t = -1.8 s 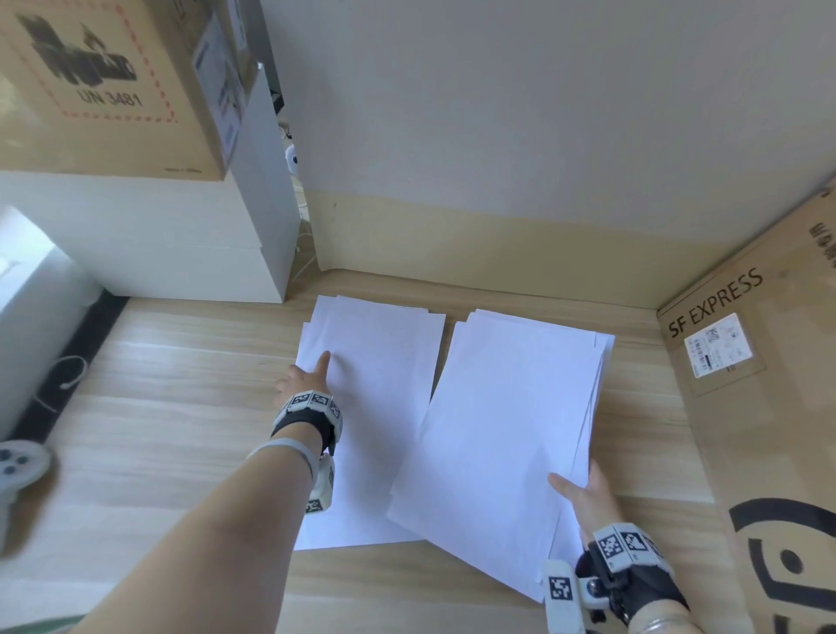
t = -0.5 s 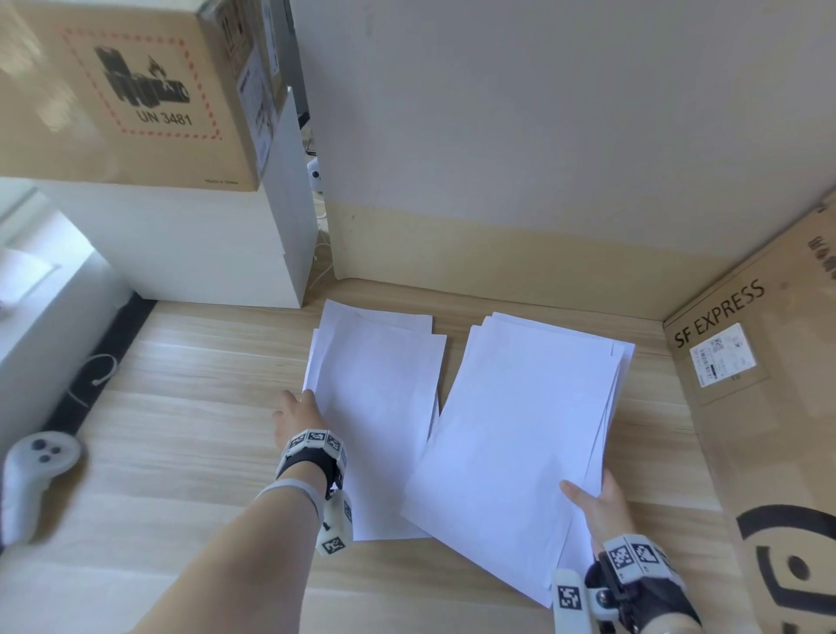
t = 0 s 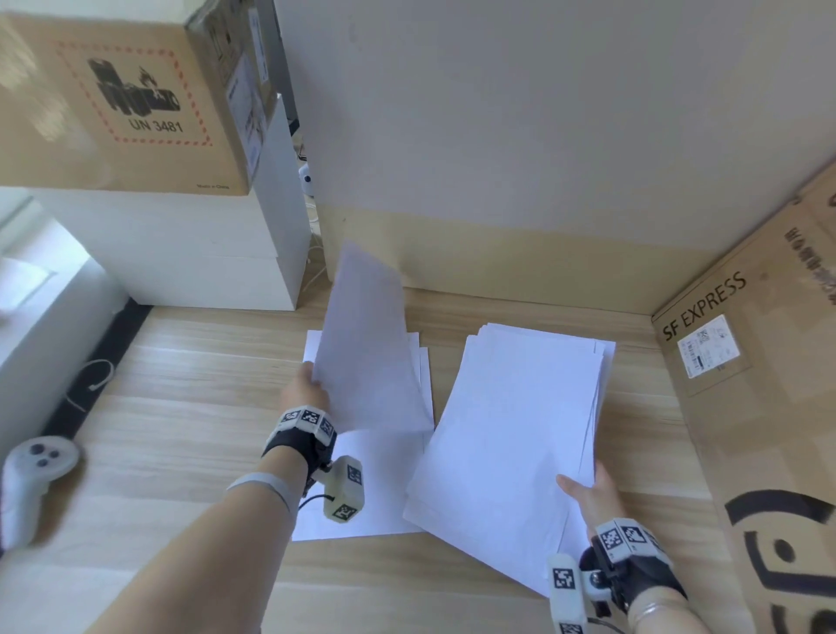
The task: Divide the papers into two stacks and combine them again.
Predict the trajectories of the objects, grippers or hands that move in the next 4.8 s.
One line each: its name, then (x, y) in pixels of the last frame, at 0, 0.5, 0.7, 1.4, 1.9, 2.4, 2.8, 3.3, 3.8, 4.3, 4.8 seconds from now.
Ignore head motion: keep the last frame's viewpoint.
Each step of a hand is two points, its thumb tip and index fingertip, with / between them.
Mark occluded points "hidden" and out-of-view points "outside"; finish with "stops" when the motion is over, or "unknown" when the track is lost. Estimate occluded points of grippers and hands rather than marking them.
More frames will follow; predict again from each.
thick stack of white paper: (512, 447) (519, 436) (509, 425) (520, 360) (541, 368) (532, 380) (514, 395) (517, 413) (521, 414) (525, 420) (537, 428)
few white paper sheets: (368, 346) (489, 431) (497, 431) hidden hidden hidden hidden hidden hidden hidden hidden
thin stack of white paper: (366, 457) (366, 457) (366, 457) (366, 457) (366, 457) (366, 457) (360, 419) (362, 427) (379, 431) (385, 433) (399, 356)
left hand: (308, 392)/(322, 375) (422, 420)/(409, 417) (434, 424)/(414, 399) (483, 347)/(450, 305) (510, 329)/(477, 289) (479, 380)/(462, 341) (426, 387)/(410, 373) (305, 435)/(282, 409) (302, 437)/(308, 422) (318, 445)/(316, 417) (343, 376)/(337, 368)
right hand: (557, 479)/(565, 457) (537, 464)/(535, 440) (543, 454)/(544, 431) (561, 385)/(574, 370) (570, 387)/(589, 375) (546, 420)/(560, 411) (562, 421)/(567, 435) (554, 441)/(558, 450) (558, 446)/(559, 452) (561, 458)/(562, 461) (575, 463)/(577, 469)

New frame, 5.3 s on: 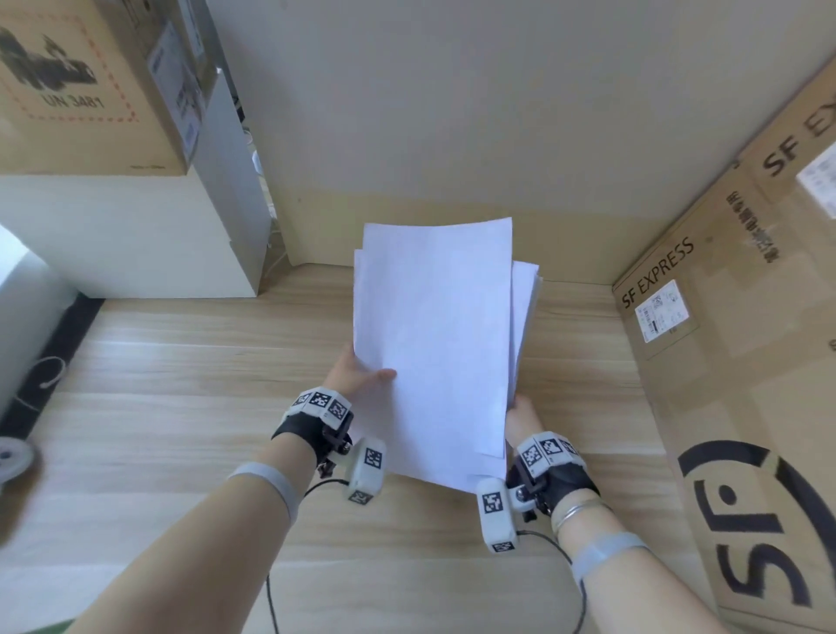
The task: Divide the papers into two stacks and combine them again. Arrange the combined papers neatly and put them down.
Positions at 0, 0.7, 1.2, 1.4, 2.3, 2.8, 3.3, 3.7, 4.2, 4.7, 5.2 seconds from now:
thick stack of white paper: (460, 373) (432, 345) (447, 337) (445, 342) (435, 339) (424, 331) (439, 335) (435, 343) (437, 351) (435, 343) (438, 330)
left hand: (397, 372)/(373, 343) (399, 344)/(369, 310) (386, 247)/(389, 256) (428, 290)/(398, 288) (388, 302)/(399, 275) (384, 297)/(386, 241) (388, 324)/(393, 311) (389, 355)/(384, 333) (386, 372)/(378, 351) (384, 367)/(378, 358) (392, 358)/(384, 350)
right hand: (494, 409)/(490, 419) (470, 362)/(489, 341) (527, 292)/(516, 307) (526, 302)/(516, 294) (477, 318)/(486, 308) (484, 310)/(505, 314) (486, 341)/(494, 312) (470, 349)/(488, 332) (459, 374)/(473, 360) (460, 370)/(473, 360) (469, 356)/(484, 350)

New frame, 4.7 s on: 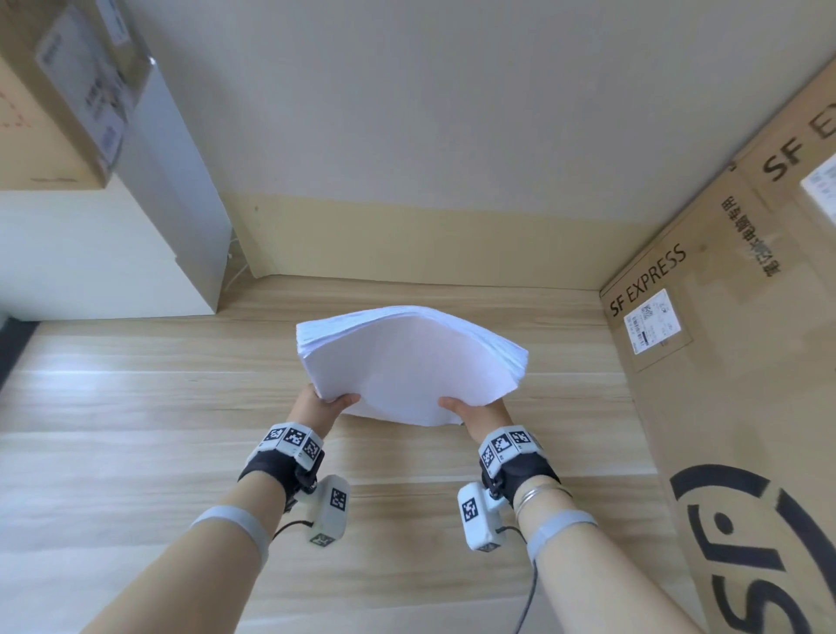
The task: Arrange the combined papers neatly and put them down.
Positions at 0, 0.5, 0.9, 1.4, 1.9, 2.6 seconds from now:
thick stack of white paper: (410, 366) (414, 351) (415, 346) (422, 378) (423, 364) (421, 363)
left hand: (355, 394)/(349, 383) (363, 384)/(355, 373) (366, 394)/(357, 391) (387, 418)/(365, 417) (390, 405)/(371, 404) (360, 403)/(343, 388)
right hand: (438, 396)/(453, 383) (447, 380)/(464, 373) (451, 394)/(460, 393) (459, 410)/(479, 405) (459, 394)/(474, 390) (487, 383)/(484, 397)

